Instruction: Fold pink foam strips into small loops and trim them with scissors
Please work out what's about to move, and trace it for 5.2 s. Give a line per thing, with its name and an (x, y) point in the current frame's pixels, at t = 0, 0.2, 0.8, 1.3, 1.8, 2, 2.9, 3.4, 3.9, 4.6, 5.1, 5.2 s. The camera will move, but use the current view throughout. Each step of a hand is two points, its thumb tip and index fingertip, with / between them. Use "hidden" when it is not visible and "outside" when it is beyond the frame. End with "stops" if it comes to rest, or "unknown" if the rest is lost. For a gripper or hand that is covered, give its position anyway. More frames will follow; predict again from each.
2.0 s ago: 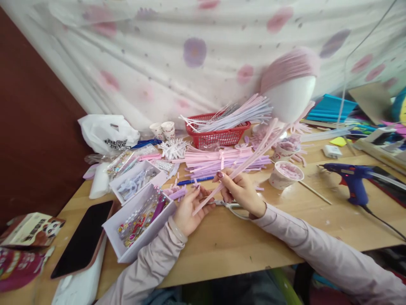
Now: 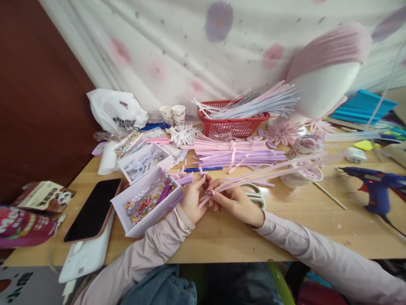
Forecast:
bunch of pink strips: (257, 175) (257, 173) (255, 174) (249, 179) (252, 180) (254, 172) (234, 167) stops
left hand: (207, 176)/(209, 179) (205, 175)/(207, 177) (201, 173)/(203, 176) (198, 171)/(200, 174) (199, 171)/(200, 174) (204, 173)/(206, 176) (237, 210)/(236, 207) (235, 214)/(234, 211) (235, 217)/(233, 211) (234, 219)/(232, 215) stops
right hand: (211, 193)/(210, 194) (211, 192)/(211, 194) (211, 195)/(211, 197) (208, 196)/(210, 201) (207, 198)/(209, 204) (214, 191)/(217, 195) (221, 182)/(231, 193) (221, 186)/(228, 197) (221, 187)/(229, 199) (222, 193)/(230, 203) stops

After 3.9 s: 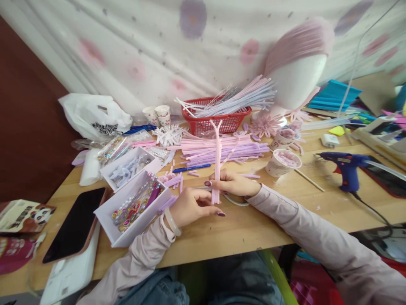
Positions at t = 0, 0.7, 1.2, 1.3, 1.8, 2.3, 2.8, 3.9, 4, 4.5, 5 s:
bunch of pink strips: (218, 164) (217, 168) (217, 168) (218, 165) (219, 163) (222, 157) (223, 158) (193, 158) (195, 158) (199, 163) (203, 168)
white-handled scissors: (230, 197) (230, 197) (230, 197) (230, 197) (230, 197) (230, 197) (230, 197) (229, 192) (236, 186) (235, 193) (222, 191)
left hand: (223, 212)/(221, 207) (222, 214)/(221, 210) (222, 213)/(220, 212) (222, 212)/(219, 212) (221, 212)/(218, 212) (221, 206)/(220, 205) (221, 203)/(218, 205) (203, 180)/(206, 182) (203, 180)/(206, 183) (209, 188)/(211, 191) (209, 194)/(212, 197)
right hand: (207, 184)/(217, 195) (208, 191)/(218, 199) (206, 193)/(216, 199) (207, 193)/(217, 199) (208, 193)/(216, 199) (209, 192)/(217, 198) (206, 189)/(215, 197) (238, 192)/(239, 191) (245, 189)/(250, 188) (237, 200)/(240, 195) (225, 202)/(227, 193)

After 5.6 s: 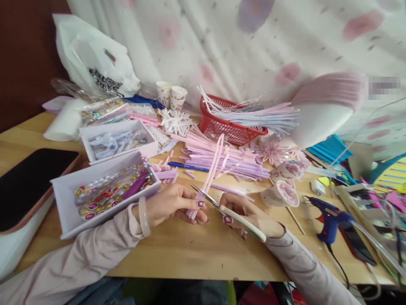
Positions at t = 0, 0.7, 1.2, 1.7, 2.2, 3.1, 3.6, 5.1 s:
bunch of pink strips: (211, 175) (210, 162) (208, 157) (208, 164) (211, 164) (214, 164) (208, 162) (205, 165)
white-handled scissors: (230, 213) (227, 215) (233, 227) stops
left hand: (207, 207)/(205, 212) (204, 190)/(204, 194) (210, 195)/(208, 197) (212, 205)/(210, 204) (214, 207)/(208, 207) (212, 204)/(207, 205) (214, 221)/(207, 220) (213, 185)/(213, 188)
right hand: (220, 219)/(225, 214) (231, 216)/(235, 218) (202, 173)/(207, 184) (222, 185)/(221, 190) (319, 197)/(312, 198) (275, 188)/(269, 191) (198, 164)/(201, 175) (210, 209)/(220, 175)

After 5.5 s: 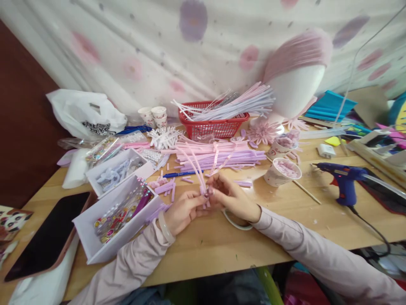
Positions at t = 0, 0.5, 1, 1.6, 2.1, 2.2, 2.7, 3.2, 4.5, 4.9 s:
bunch of pink strips: (199, 173) (219, 169) (220, 166) (223, 162) (215, 167) (216, 166) (224, 171) (218, 180) (225, 170) (226, 170)
left hand: (212, 198)/(214, 203) (219, 214)/(221, 213) (217, 210)/(217, 212) (216, 205)/(216, 219) (219, 210)/(212, 228) (220, 211)/(212, 224) (214, 205)/(213, 217) (216, 215)/(213, 218) (210, 211)/(207, 206) (208, 210)/(205, 207)
right hand: (206, 194)/(208, 188) (212, 179)/(211, 188) (210, 183)/(212, 191) (209, 192)/(208, 197) (205, 199)/(205, 203) (206, 197)/(207, 201) (206, 193)/(208, 199) (208, 196)/(211, 201) stops

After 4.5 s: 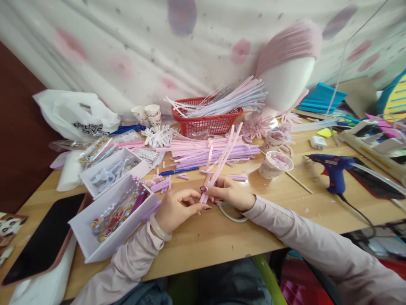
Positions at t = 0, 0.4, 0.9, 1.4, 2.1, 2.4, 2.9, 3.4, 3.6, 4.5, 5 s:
left hand: (206, 205)/(203, 201) (204, 205)/(201, 202) (206, 206)/(200, 205) (207, 207)/(210, 199) (203, 195)/(205, 197) (208, 203)/(209, 206) (206, 200)/(206, 205) (205, 201)/(204, 206) (206, 202)/(206, 208) (204, 207)/(202, 208) (208, 213)/(200, 210)
right hand: (201, 190)/(205, 195) (202, 192)/(205, 197) (202, 193)/(205, 198) (202, 186)/(203, 192) (204, 189)/(206, 194) (200, 193)/(204, 195) (201, 189)/(203, 195) (200, 192)/(202, 194) (200, 193)/(202, 195) (201, 192)/(204, 198) (202, 198)/(205, 200)

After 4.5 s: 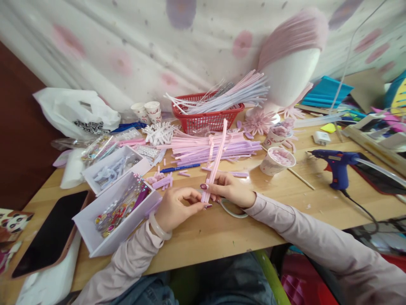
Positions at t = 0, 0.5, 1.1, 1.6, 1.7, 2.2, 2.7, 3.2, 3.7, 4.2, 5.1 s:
bunch of pink strips: (216, 164) (215, 163) (215, 163) (216, 162) (214, 163) (214, 164) (215, 162) (214, 158) (187, 158) (188, 163) (188, 159)
left hand: (206, 204)/(203, 204) (210, 209)/(201, 206) (207, 207)/(204, 205) (209, 209)/(208, 205) (207, 207)/(207, 205) (210, 208)/(208, 207) (210, 207)/(208, 212) (210, 205)/(211, 207) (200, 183)/(202, 184) (203, 186)/(206, 187) (201, 186)/(202, 191)
right hand: (202, 188)/(206, 195) (203, 194)/(206, 197) (203, 193)/(207, 198) (202, 193)/(205, 197) (202, 193)/(205, 197) (201, 194)/(206, 197) (201, 190)/(205, 191) (200, 194)/(204, 194) (196, 200)/(197, 175) (198, 197)/(198, 177) (207, 190)/(206, 177)

